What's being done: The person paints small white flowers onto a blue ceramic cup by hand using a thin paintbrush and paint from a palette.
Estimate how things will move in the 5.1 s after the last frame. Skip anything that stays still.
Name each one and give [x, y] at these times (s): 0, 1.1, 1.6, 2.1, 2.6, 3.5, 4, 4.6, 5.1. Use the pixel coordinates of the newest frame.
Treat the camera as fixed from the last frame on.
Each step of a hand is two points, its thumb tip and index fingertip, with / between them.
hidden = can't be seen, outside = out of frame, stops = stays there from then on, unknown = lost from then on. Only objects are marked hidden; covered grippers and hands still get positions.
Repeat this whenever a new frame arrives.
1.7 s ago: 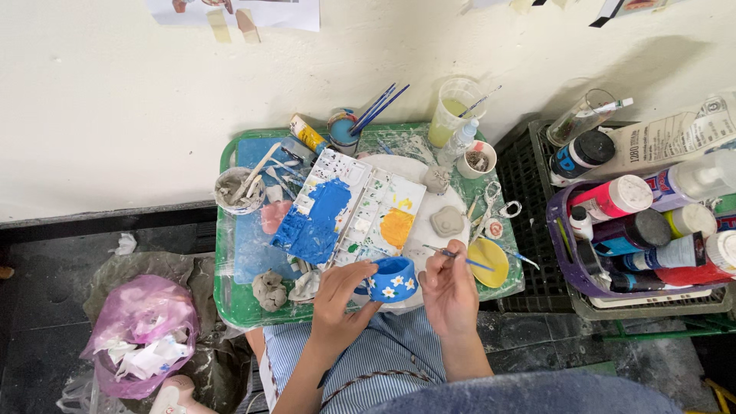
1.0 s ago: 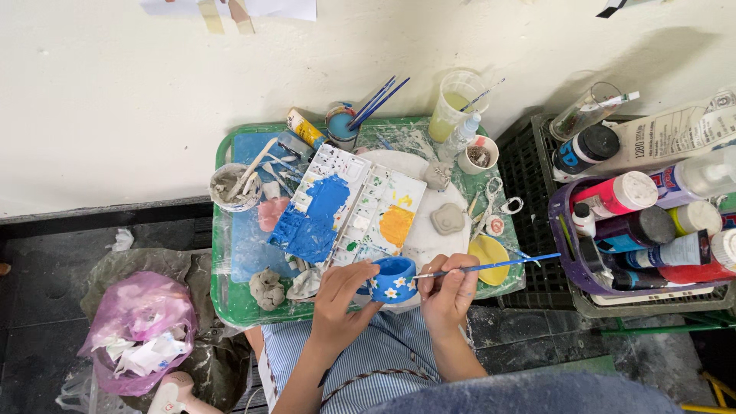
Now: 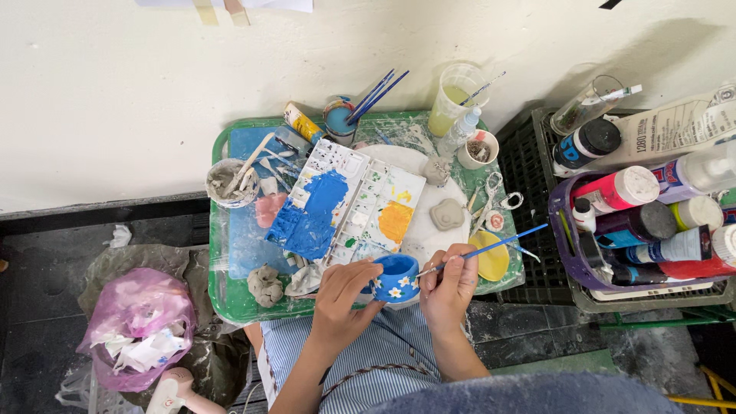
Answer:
thin blue-handled paintbrush: [481, 251] [480, 249] [480, 249] [479, 249] [480, 249] [489, 283] [485, 282] [480, 274] [481, 274]
right hand: [458, 253]/[449, 257] [456, 251]/[446, 255] [458, 250]/[449, 254] [459, 249]/[448, 256] [457, 251]/[446, 256] [456, 277]/[451, 274] [446, 281]/[444, 275] [444, 275]/[440, 272] [447, 274]/[441, 269]

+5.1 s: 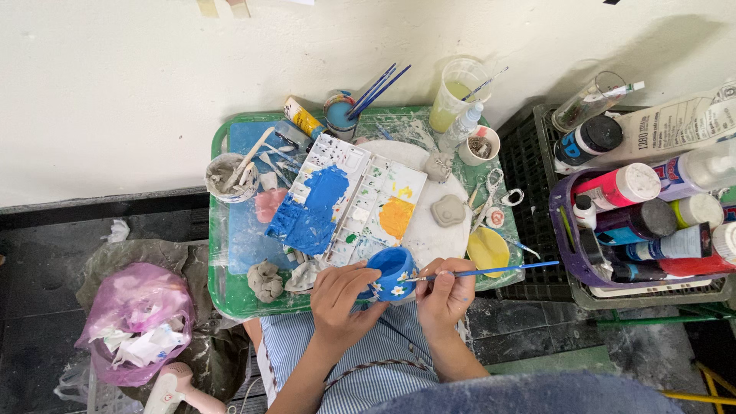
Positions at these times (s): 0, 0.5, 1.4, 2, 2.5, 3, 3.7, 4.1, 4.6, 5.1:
blue ceramic cup with white flowers: [392, 275] [393, 275] [379, 263] [377, 266] [382, 267] stops
thin blue-handled paintbrush: [482, 271] [484, 271] [469, 273] [466, 266] [472, 262] [471, 259] [475, 262] [476, 263] [476, 267] [478, 276]
left hand: [390, 296]/[374, 274] [389, 296]/[374, 273] [373, 280]/[357, 253] [375, 283]/[360, 253] [374, 289]/[365, 259] [376, 290]/[367, 259] [381, 293]/[370, 264] stops
right hand: [447, 272]/[442, 267] [450, 270]/[445, 268] [445, 263]/[438, 265] [434, 258]/[429, 260] [434, 265]/[430, 267] [435, 264]/[430, 267] [439, 266]/[433, 268] [439, 265]/[434, 267] [443, 268]/[439, 270] [432, 275]/[431, 274]

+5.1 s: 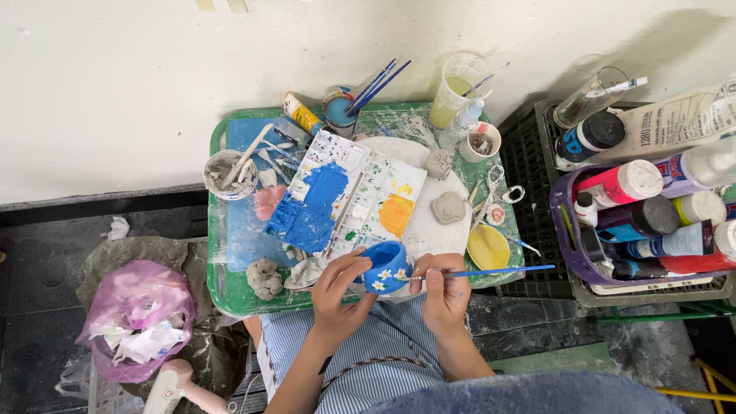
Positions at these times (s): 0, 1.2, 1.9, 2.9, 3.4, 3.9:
thin blue-handled paintbrush: [477, 273] [476, 269] [479, 262] [479, 262] [478, 254] [480, 255]
right hand: [430, 272]/[430, 271] [433, 268]/[430, 267] [440, 266]/[435, 267] [441, 265]/[435, 265] [442, 257]/[436, 259] [443, 259]/[436, 259]

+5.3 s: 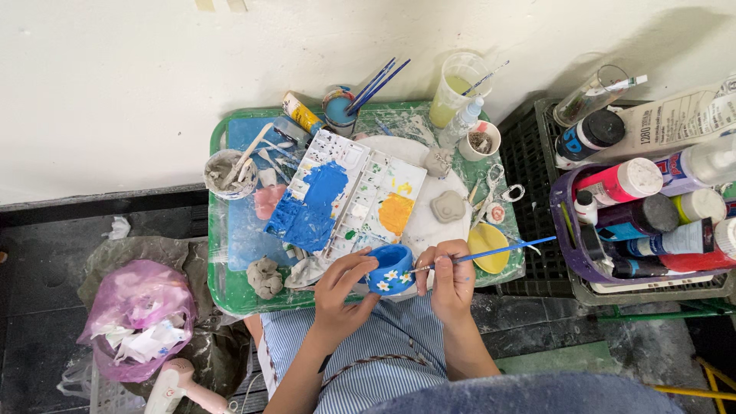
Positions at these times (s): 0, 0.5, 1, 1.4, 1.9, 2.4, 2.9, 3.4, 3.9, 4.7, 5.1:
thin blue-handled paintbrush: [481, 254] [481, 255] [480, 252] [483, 254] [478, 257] [477, 258] [476, 258] [473, 253] [480, 276] stops
right hand: [443, 260]/[437, 259] [444, 257]/[438, 257] [449, 255]/[441, 257] [450, 260]/[441, 262] [438, 265]/[434, 266] [438, 265]/[432, 266] [437, 262]/[431, 266] [445, 260]/[437, 263] [435, 273]/[431, 270] stops

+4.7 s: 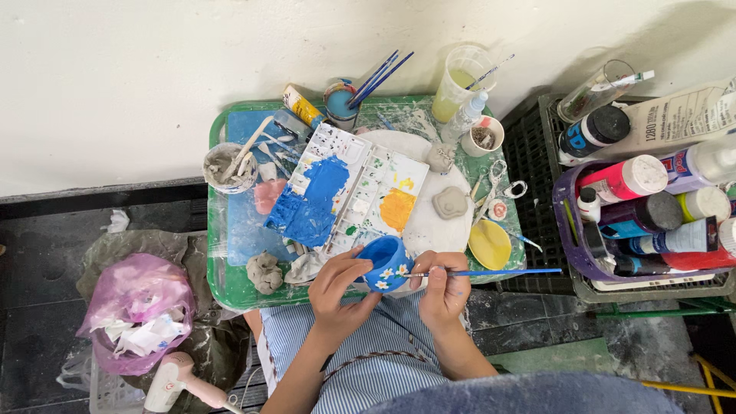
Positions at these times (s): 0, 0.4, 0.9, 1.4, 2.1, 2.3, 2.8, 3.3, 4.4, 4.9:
thin blue-handled paintbrush: [482, 273] [482, 272] [480, 263] [482, 273] [482, 271] [483, 270] [483, 268] [482, 261] [491, 254] [470, 280]
left hand: [381, 286]/[369, 264] [381, 286]/[369, 265] [382, 285]/[370, 265] [381, 287]/[369, 265] [382, 285]/[368, 264] [382, 285]/[368, 264] [382, 286]/[369, 265] [382, 287]/[370, 263] [375, 279]/[354, 253] [380, 279]/[359, 257]
right hand: [436, 270]/[432, 267] [437, 269]/[432, 267] [445, 263]/[438, 265] [438, 271]/[433, 269] [436, 269]/[432, 268] [437, 268]/[433, 267] [442, 266]/[436, 265] [446, 262]/[439, 263] [481, 247]/[471, 252] [435, 279]/[431, 276]

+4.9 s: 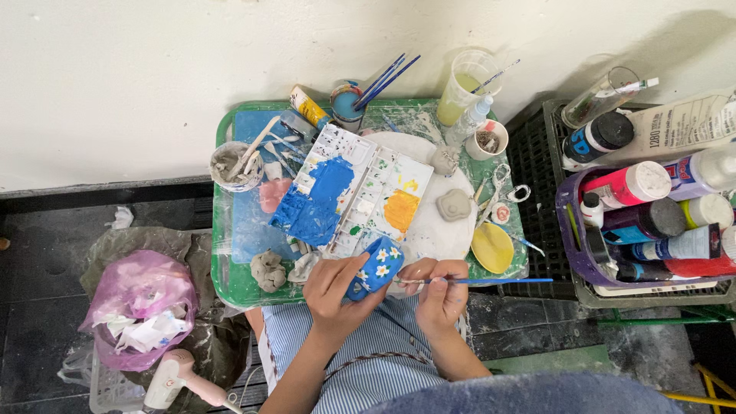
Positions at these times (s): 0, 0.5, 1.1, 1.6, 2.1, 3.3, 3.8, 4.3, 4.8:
thin blue-handled paintbrush: [474, 281] [476, 273] [473, 273] [464, 284] [463, 288] [464, 283] [463, 282] [456, 282] [456, 282]
right hand: [438, 279]/[435, 276] [436, 271]/[431, 271] [437, 270]/[434, 269] [417, 278]/[419, 274] [416, 280]/[418, 274] [419, 276]/[419, 271] [418, 278]/[416, 272] [406, 277]/[405, 275] [407, 276]/[406, 273]

